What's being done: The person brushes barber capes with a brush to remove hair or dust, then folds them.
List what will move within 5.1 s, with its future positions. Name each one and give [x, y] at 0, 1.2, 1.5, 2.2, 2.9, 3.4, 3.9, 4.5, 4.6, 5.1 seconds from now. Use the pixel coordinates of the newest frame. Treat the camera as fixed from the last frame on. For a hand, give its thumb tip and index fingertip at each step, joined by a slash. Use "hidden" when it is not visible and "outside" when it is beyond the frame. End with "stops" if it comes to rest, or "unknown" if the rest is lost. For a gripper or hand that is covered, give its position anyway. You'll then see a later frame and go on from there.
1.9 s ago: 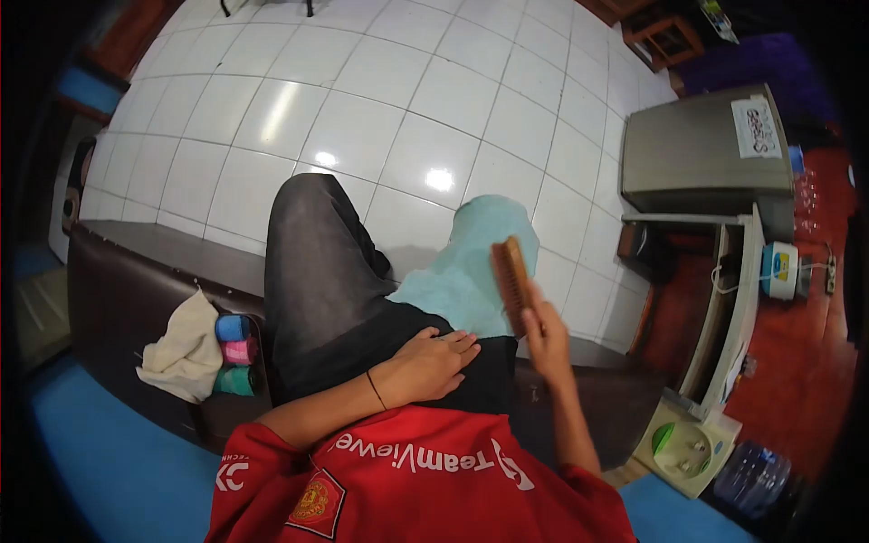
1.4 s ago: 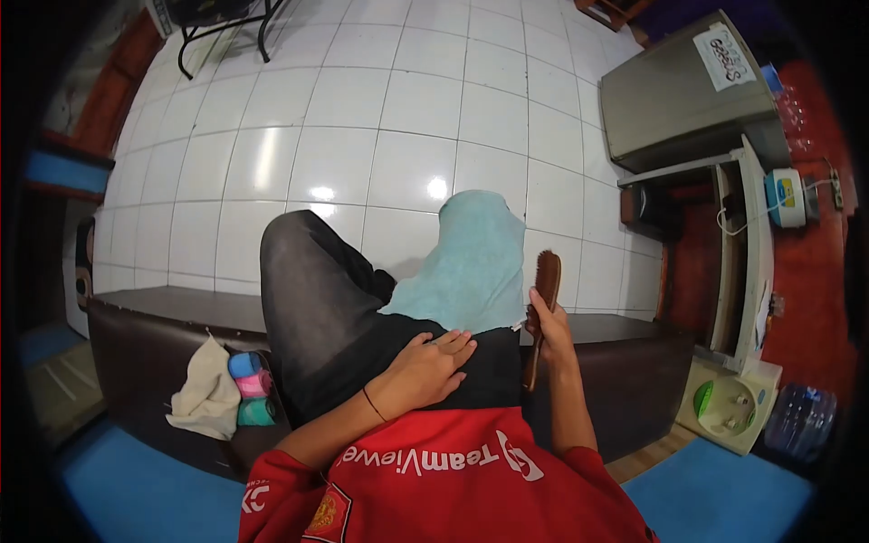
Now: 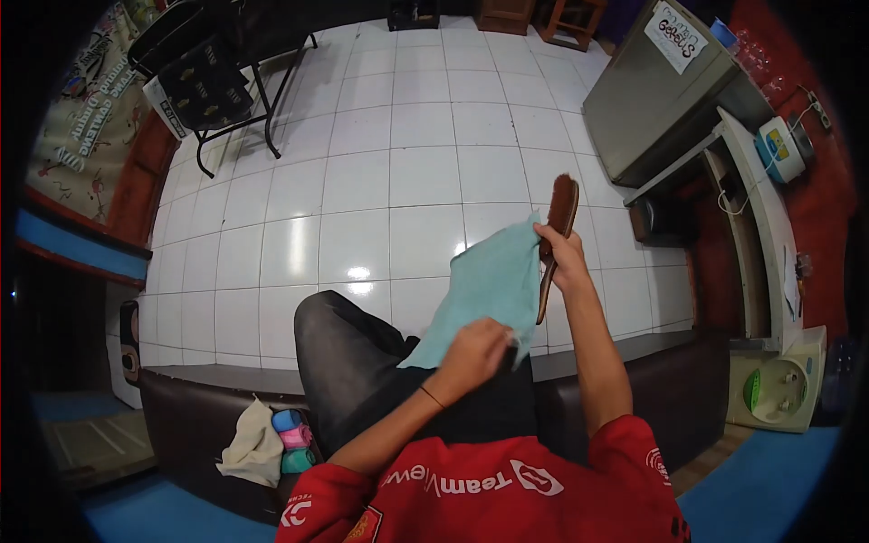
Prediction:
light blue cloth: [485, 291] [456, 340] [454, 357] [454, 350] [462, 345] [472, 340] [479, 342] [472, 327] [457, 325] [456, 346]
wooden brush: [555, 242] [460, 375] [480, 279] [482, 243] [491, 252] [502, 312] [548, 357] [548, 339] [553, 335] [492, 342]
left hand: [507, 344]/[507, 334] [448, 423]/[447, 398] [444, 423]/[446, 402] [439, 421]/[444, 403] [441, 418]/[447, 401] [479, 407]/[490, 377] [433, 367]/[416, 358] [410, 288]/[409, 290] [382, 297]/[382, 299] [482, 417]/[493, 390]
right hand: [537, 224]/[543, 227] [474, 379]/[460, 354] [465, 288]/[461, 281] [452, 257]/[459, 250] [506, 260]/[502, 235] [512, 325]/[510, 302] [555, 326]/[539, 346] [558, 322]/[541, 330] [564, 317]/[545, 326] [492, 356]/[487, 328]

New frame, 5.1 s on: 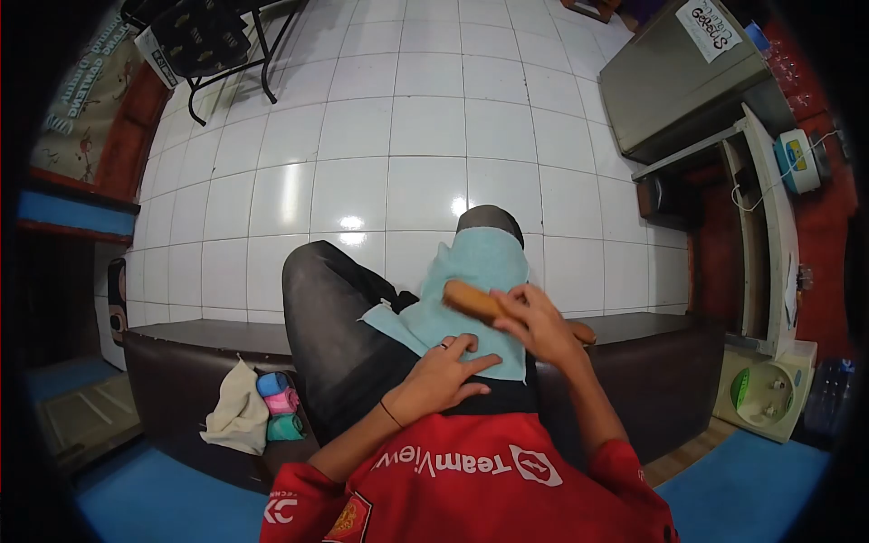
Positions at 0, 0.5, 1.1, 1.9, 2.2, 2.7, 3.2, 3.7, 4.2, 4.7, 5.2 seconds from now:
light blue cloth: [462, 310] [462, 297] [470, 296] [398, 238] [415, 238] [416, 239] [424, 244] [418, 239] [422, 237] [408, 247] [402, 247]
wooden brush: [502, 310] [606, 284] [616, 339] [621, 404] stops
left hand: [484, 390]/[499, 361] [481, 377]/[490, 359] [486, 371]/[486, 359] [339, 233]/[346, 236] [375, 229]/[372, 222] [399, 248]/[403, 240] [407, 246]/[412, 239] [405, 245]/[412, 241] [416, 256]/[420, 244] [381, 235]/[385, 231] [358, 229]/[362, 223]
right hand: [499, 323]/[496, 293] [608, 288]/[613, 282] [624, 363]/[654, 346] [436, 239]/[442, 231] [450, 237]/[445, 228] [416, 254]/[416, 245] [422, 248]/[427, 247] [422, 248]/[423, 243] [425, 244]/[427, 242] [420, 257]/[431, 245] [419, 258]/[426, 239]

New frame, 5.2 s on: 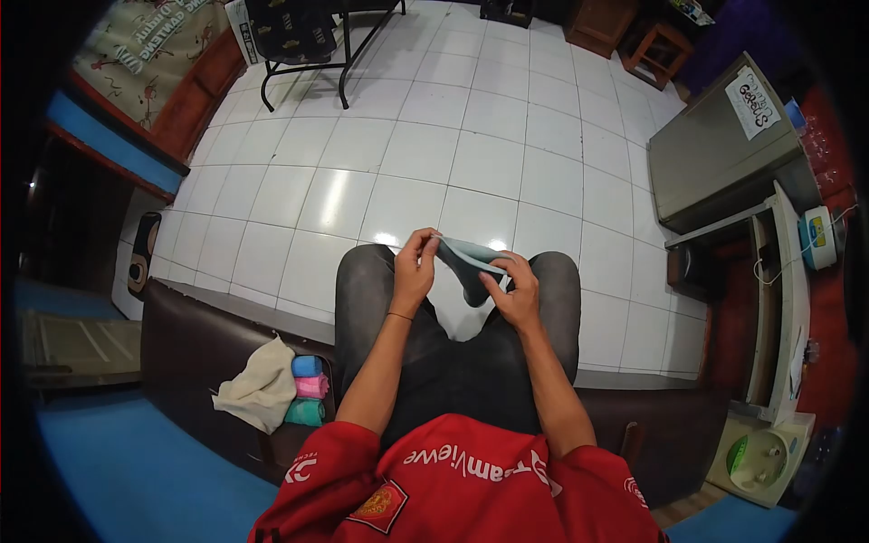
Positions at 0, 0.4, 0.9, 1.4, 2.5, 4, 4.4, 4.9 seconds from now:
light blue cloth: [470, 265] [468, 273] [466, 278] [459, 259] [470, 262] [492, 257] [619, 301] [537, 319]
left hand: [434, 240]/[437, 236] [466, 264]/[472, 258] [463, 260]/[465, 253] [441, 242]/[441, 239] [439, 243]/[439, 238] [443, 241]/[445, 227] [586, 212]/[583, 189] [539, 245]/[534, 245]
right hand: [483, 278]/[492, 262] [477, 282]/[486, 261] [481, 277]/[486, 270] [487, 274]/[491, 266] [512, 261]/[513, 256] [556, 273]/[555, 264] [732, 303]/[732, 284] [591, 277]/[589, 282]

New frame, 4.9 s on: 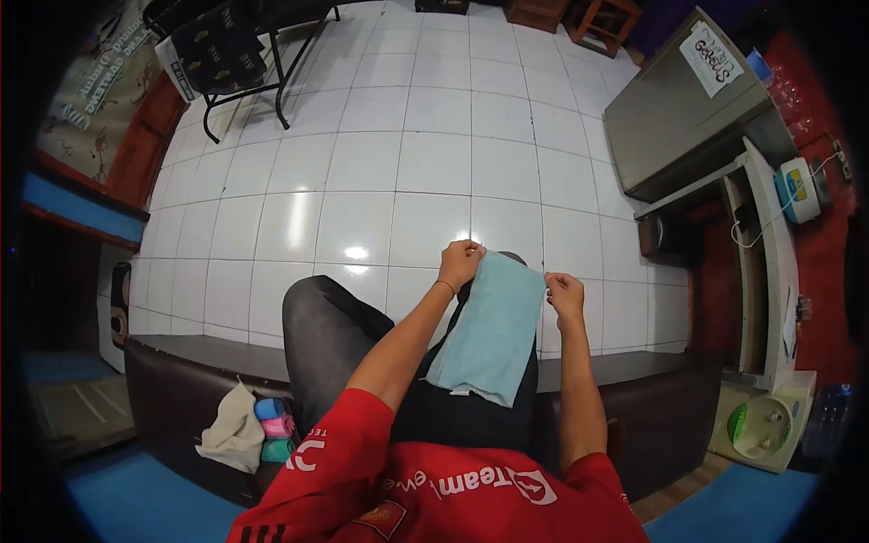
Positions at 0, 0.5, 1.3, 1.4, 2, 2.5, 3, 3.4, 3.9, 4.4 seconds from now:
left hand: [483, 249]/[479, 250] [467, 296]/[460, 303] [463, 389]/[455, 367] [461, 393]/[455, 372] [456, 400]/[453, 385] [457, 401]/[455, 386] [455, 396]/[455, 377] [456, 394]/[455, 378] [458, 392]/[460, 379] [453, 379]/[463, 376]
right hand: [546, 274]/[545, 279] [533, 320]/[532, 328] [505, 394]/[516, 373] [478, 407]/[481, 384] [476, 398]/[476, 390] [486, 383]/[491, 377] [468, 397]/[467, 390] [467, 399]/[466, 391] [482, 398]/[483, 386] [533, 390]/[536, 377]

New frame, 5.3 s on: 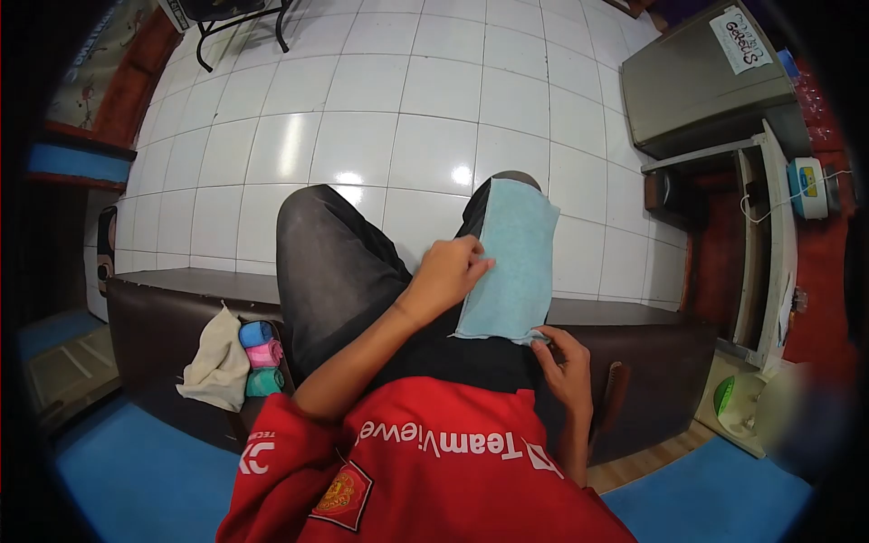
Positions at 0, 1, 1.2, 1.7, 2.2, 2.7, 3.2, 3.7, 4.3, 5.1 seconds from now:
light blue cloth: [511, 262] [511, 260] [511, 260] [511, 261] [508, 256] [510, 255] [511, 254] [511, 250] [501, 267] [619, 146]
left hand: [490, 265]/[477, 257] [490, 234]/[475, 245] [489, 236]/[471, 236] [489, 265]/[472, 253] [477, 278]/[465, 283] [468, 288]/[461, 269] [511, 338]/[509, 282] [524, 312]/[518, 275] [518, 191]/[503, 172] [560, 107]/[566, 91]
right hand: [537, 344]/[538, 331] [533, 337]/[538, 329] [532, 337]/[538, 330] [527, 346]/[536, 332] [477, 332]/[476, 322] [483, 332]/[479, 320] [495, 247]/[549, 227] [527, 168]/[553, 170] [539, 200]/[532, 201] [671, 188]/[675, 176]

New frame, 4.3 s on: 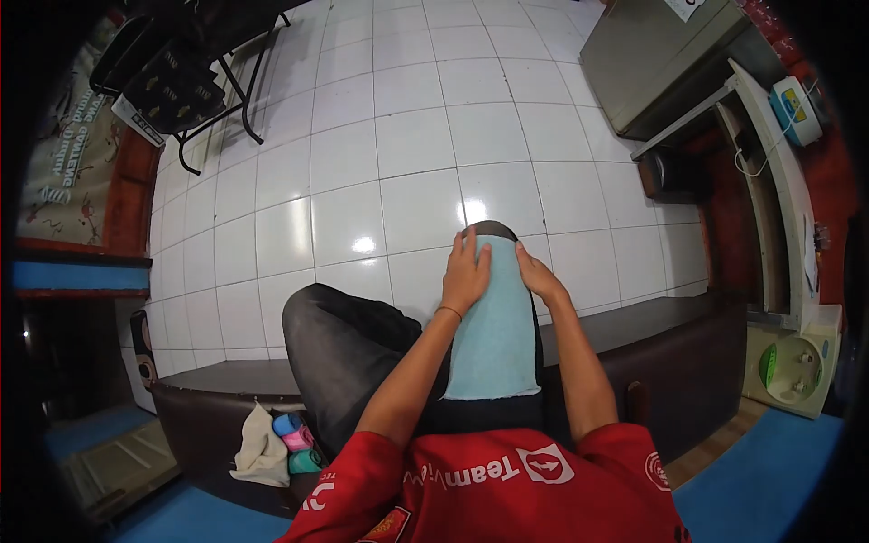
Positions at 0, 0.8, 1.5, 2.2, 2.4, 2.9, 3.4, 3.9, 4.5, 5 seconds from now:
light blue cloth: [494, 320] [527, 213] [488, 330] [490, 320] [487, 317] [489, 311] [504, 335] [493, 326] [513, 218] [492, 311]
left hand: [487, 246]/[472, 229] [442, 205]/[445, 182] [449, 404]/[456, 398] [513, 426]/[529, 401] [514, 427]/[532, 401] [516, 428]/[532, 400] [511, 308]/[514, 278] [476, 247]/[447, 234] [454, 184]/[461, 160] [439, 377]/[457, 372]
right hand: [517, 244]/[515, 243] [612, 227]/[612, 211] [545, 399]/[544, 392] [467, 300]/[532, 262] [465, 262]/[530, 232] [464, 223]/[510, 211] [523, 253]/[515, 239] [524, 259]/[521, 266] [601, 218]/[607, 202] [551, 375]/[548, 365]

